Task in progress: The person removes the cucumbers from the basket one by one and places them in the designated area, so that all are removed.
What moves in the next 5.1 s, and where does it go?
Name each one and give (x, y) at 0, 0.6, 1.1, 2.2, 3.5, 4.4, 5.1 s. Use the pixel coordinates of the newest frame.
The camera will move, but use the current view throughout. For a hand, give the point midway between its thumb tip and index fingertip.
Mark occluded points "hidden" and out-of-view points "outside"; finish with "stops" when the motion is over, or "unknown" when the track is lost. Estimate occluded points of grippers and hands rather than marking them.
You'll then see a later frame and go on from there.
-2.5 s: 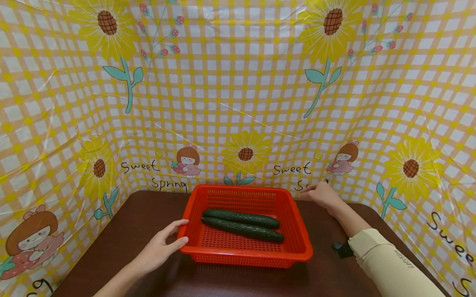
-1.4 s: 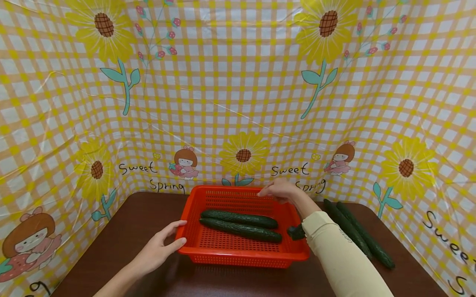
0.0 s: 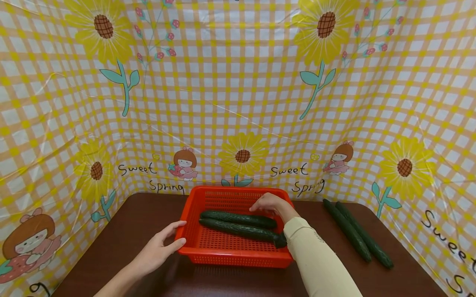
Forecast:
dark green cucumber: (238, 218) (238, 218) (238, 218) (238, 218) (239, 218) (240, 213) (248, 208)
right hand: (268, 208) (264, 214) (266, 218) (266, 220) (265, 220) (267, 213) (277, 204)

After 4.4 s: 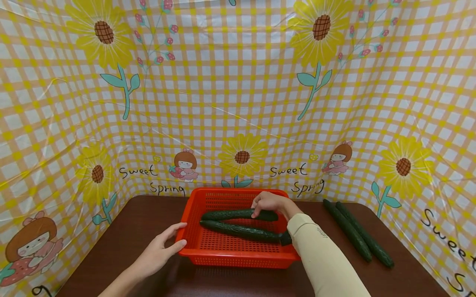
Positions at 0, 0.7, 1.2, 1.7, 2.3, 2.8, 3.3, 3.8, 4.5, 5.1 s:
dark green cucumber: (239, 214) (247, 208) (251, 203) (260, 195) (270, 191) (289, 185) (307, 189) (320, 200) (335, 215) (338, 224)
right hand: (266, 213) (277, 204) (281, 199) (288, 195) (294, 194) (308, 190) (325, 194) (337, 205) (351, 219) (354, 233)

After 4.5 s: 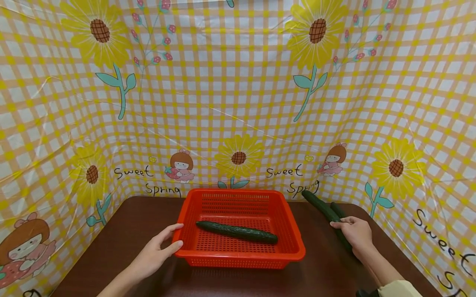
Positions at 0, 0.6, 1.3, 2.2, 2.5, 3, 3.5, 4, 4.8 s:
dark green cucumber: (331, 215) (334, 224) (331, 228) stops
right hand: (346, 219) (349, 233) (348, 235) (322, 209) (311, 203) (297, 202) (281, 199) (268, 203) (259, 219)

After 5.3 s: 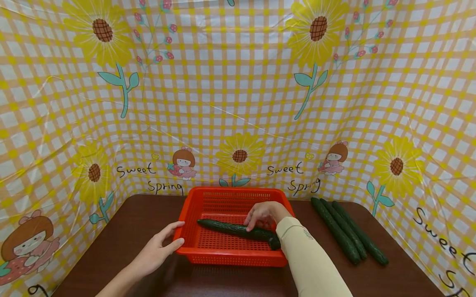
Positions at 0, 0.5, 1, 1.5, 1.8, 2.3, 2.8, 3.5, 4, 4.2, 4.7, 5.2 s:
dark green cucumber: (239, 230) (239, 230) (239, 224) (240, 221) (240, 221) (240, 224) (241, 222) (244, 212) (247, 203) (251, 199) (261, 192) (275, 191)
right hand: (258, 226) (262, 228) (261, 222) (261, 218) (261, 219) (261, 222) (262, 220) (267, 209) (269, 200) (272, 197) (282, 193) (293, 192)

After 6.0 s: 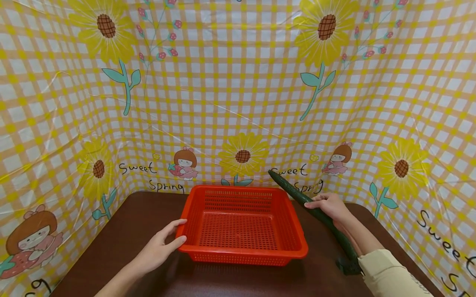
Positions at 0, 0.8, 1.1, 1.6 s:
dark green cucumber: (301, 198) (318, 216) (322, 221) hidden
right hand: (318, 204) (332, 220) (337, 228) unknown

